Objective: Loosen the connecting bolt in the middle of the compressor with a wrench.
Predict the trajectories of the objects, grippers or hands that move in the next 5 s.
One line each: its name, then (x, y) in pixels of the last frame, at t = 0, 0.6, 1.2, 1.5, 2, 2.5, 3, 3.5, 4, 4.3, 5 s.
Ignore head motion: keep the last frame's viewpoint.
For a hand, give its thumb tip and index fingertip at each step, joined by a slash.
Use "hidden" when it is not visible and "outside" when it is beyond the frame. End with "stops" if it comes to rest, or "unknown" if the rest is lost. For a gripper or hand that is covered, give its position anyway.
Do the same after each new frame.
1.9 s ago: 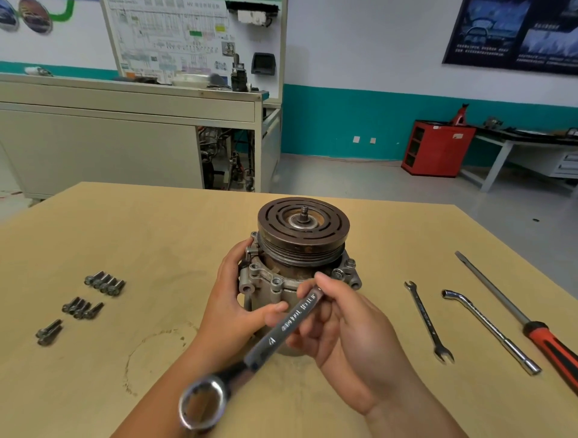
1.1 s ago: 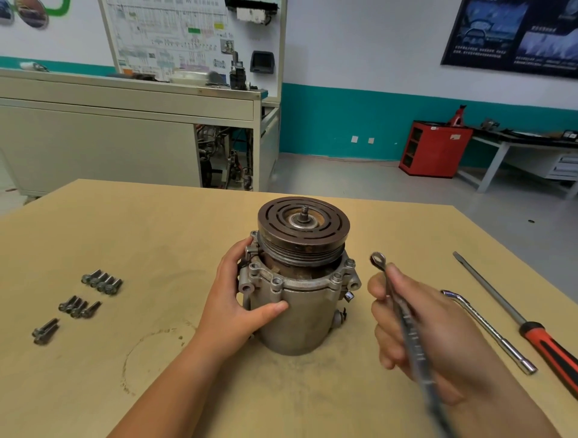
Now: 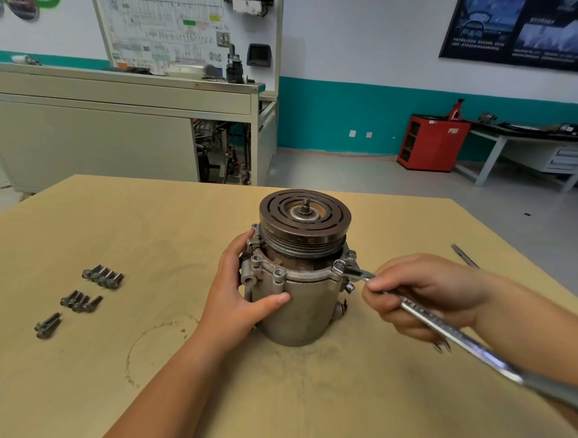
chrome offset ring wrench: (443, 328) (460, 307) (355, 344) (374, 332) (444, 301) (450, 299) (350, 328) (394, 338) (426, 251) (393, 330) (367, 347)
right hand: (362, 283)/(390, 301) (395, 278)/(410, 302) (363, 281)/(332, 293) (348, 274)/(331, 290) (377, 277)/(393, 307) (413, 287)/(420, 303) (358, 275)/(326, 286) (349, 292)/(339, 316) (395, 251)/(385, 267) (384, 291)/(377, 311) (335, 277)/(334, 308)

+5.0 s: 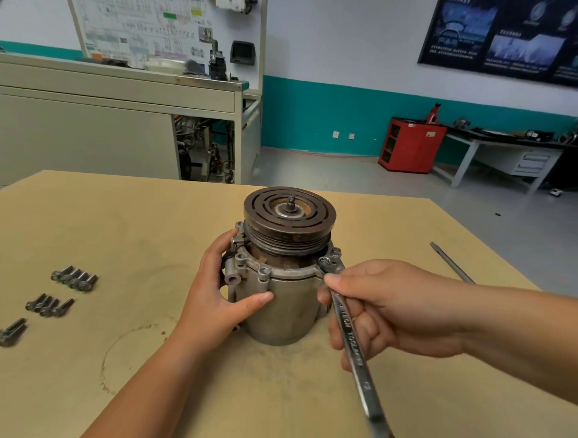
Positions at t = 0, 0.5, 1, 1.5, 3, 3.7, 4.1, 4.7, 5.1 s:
chrome offset ring wrench: (352, 343) (405, 242) (353, 335) (395, 324) (401, 325) (381, 335) (339, 333) (376, 233) (374, 324)
right hand: (320, 275)/(319, 306) (382, 247)/(381, 262) (345, 274)/(330, 294) (337, 275)/(354, 310) (344, 279)/(360, 310) (355, 292)/(366, 315) (324, 269)/(311, 289) (353, 240)/(355, 256) (373, 284)/(363, 300)

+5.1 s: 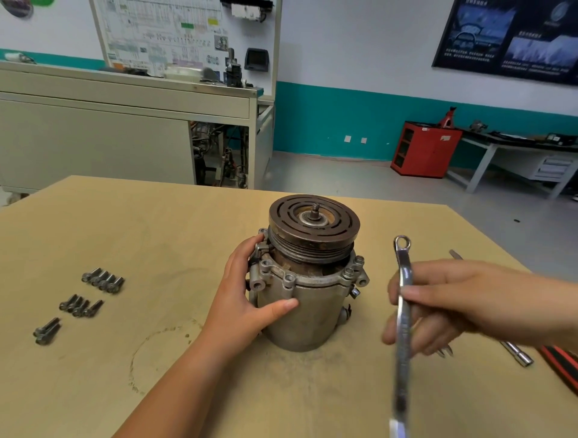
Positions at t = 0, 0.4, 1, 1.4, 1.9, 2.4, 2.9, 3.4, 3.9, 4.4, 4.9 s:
chrome offset ring wrench: (403, 334) (361, 333) (440, 267) (449, 276) (359, 343) (434, 339) (460, 284) (332, 351) (444, 332) (445, 297) (350, 354)
right hand: (402, 294)/(389, 309) (360, 282)/(334, 296) (387, 261)/(403, 284) (424, 268)/(418, 282) (368, 298)/(353, 306) (369, 291)/(385, 314) (426, 272)/(424, 291) (346, 291)/(328, 306) (381, 290)/(387, 319) (419, 282)/(416, 300) (345, 286)/(333, 301)

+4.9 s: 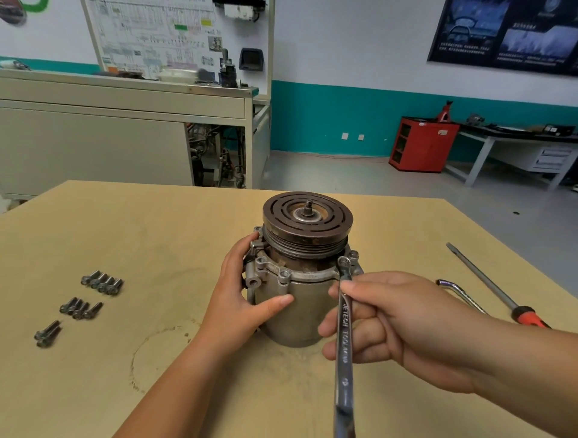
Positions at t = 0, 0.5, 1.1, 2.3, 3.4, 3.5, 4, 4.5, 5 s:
chrome offset ring wrench: (344, 346) (414, 338) (446, 295) (430, 243) (405, 235) (417, 235) (339, 333) (396, 334) (424, 251)
right hand: (339, 280)/(327, 295) (357, 278)/(364, 308) (411, 277)/(415, 294) (398, 239)/(399, 259) (383, 246)/(383, 258) (396, 241)/(390, 254) (358, 281)/(329, 296) (352, 281)/(354, 307) (408, 252)/(409, 269)

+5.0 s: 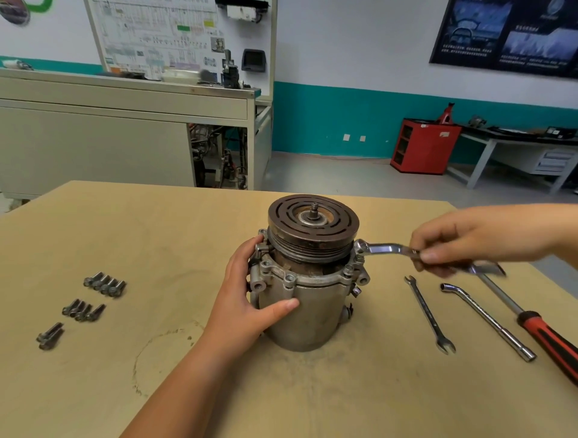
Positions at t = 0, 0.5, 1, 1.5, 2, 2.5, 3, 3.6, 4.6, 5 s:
chrome offset ring wrench: (432, 256) (338, 362) (335, 325) (437, 334) (444, 269) (334, 345) (448, 269) (350, 343) (391, 339) (346, 340)
left hand: (297, 303)/(264, 235) (298, 302)/(264, 233) (300, 303)/(264, 235) (285, 291)/(263, 235) stops
right hand: (415, 257)/(416, 274) (332, 327)/(332, 342) (342, 268)/(327, 288) (379, 290)/(385, 320) (417, 258)/(420, 280) (350, 298)/(317, 301) (398, 275)/(415, 294) (353, 288)/(342, 309) (377, 308)/(378, 330) (350, 284)/(342, 312)

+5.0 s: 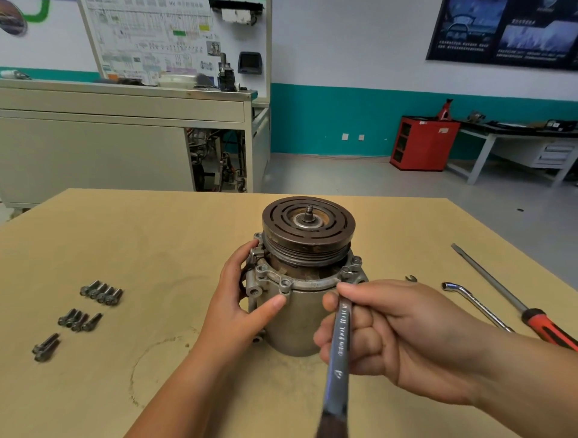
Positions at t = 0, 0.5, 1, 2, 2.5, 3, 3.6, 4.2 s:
chrome offset ring wrench: (340, 348) (367, 346) (404, 237) (289, 341) (259, 298) (284, 333) (451, 278) (450, 263)
right hand: (344, 288)/(336, 319) (350, 287)/(343, 326) (376, 257)/(397, 271) (294, 291)/(295, 316) (316, 267)/(286, 276) (303, 275)/(302, 302) (383, 276)/(426, 286) (426, 267)/(423, 283)

